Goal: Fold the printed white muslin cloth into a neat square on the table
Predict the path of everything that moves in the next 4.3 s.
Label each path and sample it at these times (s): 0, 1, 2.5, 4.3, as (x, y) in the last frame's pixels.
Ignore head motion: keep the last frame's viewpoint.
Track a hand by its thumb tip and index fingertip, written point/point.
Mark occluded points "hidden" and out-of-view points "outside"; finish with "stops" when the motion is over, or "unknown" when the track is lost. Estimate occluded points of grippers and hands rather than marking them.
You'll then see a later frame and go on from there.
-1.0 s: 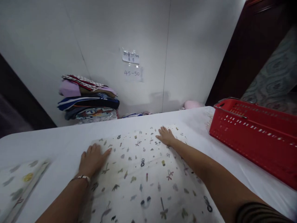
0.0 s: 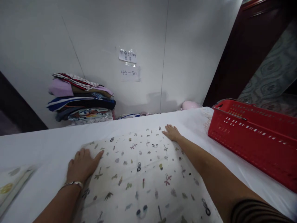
white muslin cloth with small mixed prints: (143, 180) (139, 184) (139, 198) (128, 119)
right hand: (162, 132)/(164, 127) (197, 176)/(194, 160) (227, 191)/(212, 171) (213, 61)/(205, 60)

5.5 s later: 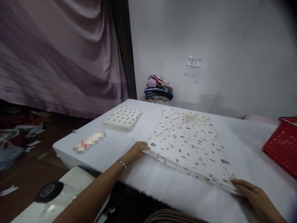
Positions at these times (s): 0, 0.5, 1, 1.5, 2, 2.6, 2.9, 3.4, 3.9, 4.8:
left hand: (147, 151)/(151, 151) (140, 156)/(144, 151) (148, 159)/(151, 158) (152, 158)/(154, 157) (160, 162)/(160, 162) (159, 159)/(157, 161) (158, 160)/(158, 162) (162, 163)/(163, 165) (164, 164)/(163, 165) (164, 163)/(164, 162)

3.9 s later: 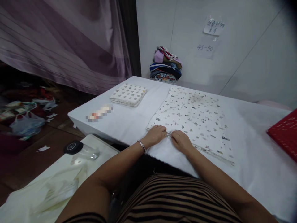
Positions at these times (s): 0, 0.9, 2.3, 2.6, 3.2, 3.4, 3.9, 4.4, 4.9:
left hand: (166, 135)/(165, 136) (166, 134)/(166, 134) (171, 131)/(171, 132) (169, 133)/(170, 135) (170, 135)/(170, 137) (170, 136)/(170, 137) (172, 138)/(176, 135) stops
right hand: (173, 137)/(171, 138) (172, 137)/(169, 134) (203, 143)/(198, 140) (204, 145)/(200, 145) (203, 150)/(198, 147) (204, 150)/(197, 145) (207, 149)/(199, 142) (211, 152)/(204, 146) (247, 166)/(242, 164)

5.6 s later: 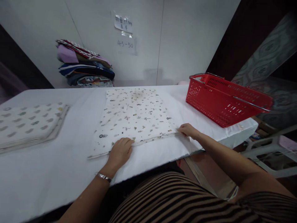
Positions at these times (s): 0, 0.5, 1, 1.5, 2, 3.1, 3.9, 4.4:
white muslin cloth with small mixed prints: (136, 113) (136, 114) (137, 113) (137, 114) (138, 114) (137, 113) (139, 117) (136, 120)
left hand: (129, 146)/(134, 143) (130, 146)/(134, 143) (131, 148)/(136, 145) (150, 141)/(150, 142) (151, 139)/(150, 141) (149, 145)/(151, 145) (147, 150)/(148, 149) (91, 167)/(95, 163)
right hand: (177, 131)/(181, 133) (176, 134)/(181, 135) (180, 133)/(182, 135) (170, 136)/(168, 137) (169, 135)/(168, 137) (177, 135)/(172, 134) (168, 142)/(160, 139) (119, 152)/(115, 154)

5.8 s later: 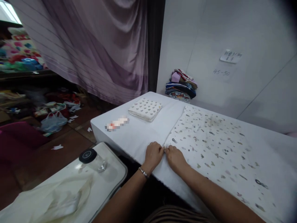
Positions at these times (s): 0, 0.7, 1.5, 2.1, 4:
left hand: (162, 148)/(161, 152) (165, 142)/(162, 140) (169, 148)/(166, 146) (163, 147)/(162, 143) (158, 146)/(159, 142)
right hand: (168, 153)/(166, 153) (170, 155)/(164, 151) (168, 149)/(168, 150) (168, 151)/(167, 151) (259, 203)/(253, 197)

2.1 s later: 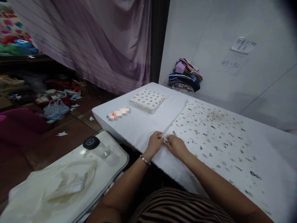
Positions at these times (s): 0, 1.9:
right hand: (169, 142)/(167, 142) (251, 191)/(246, 186)

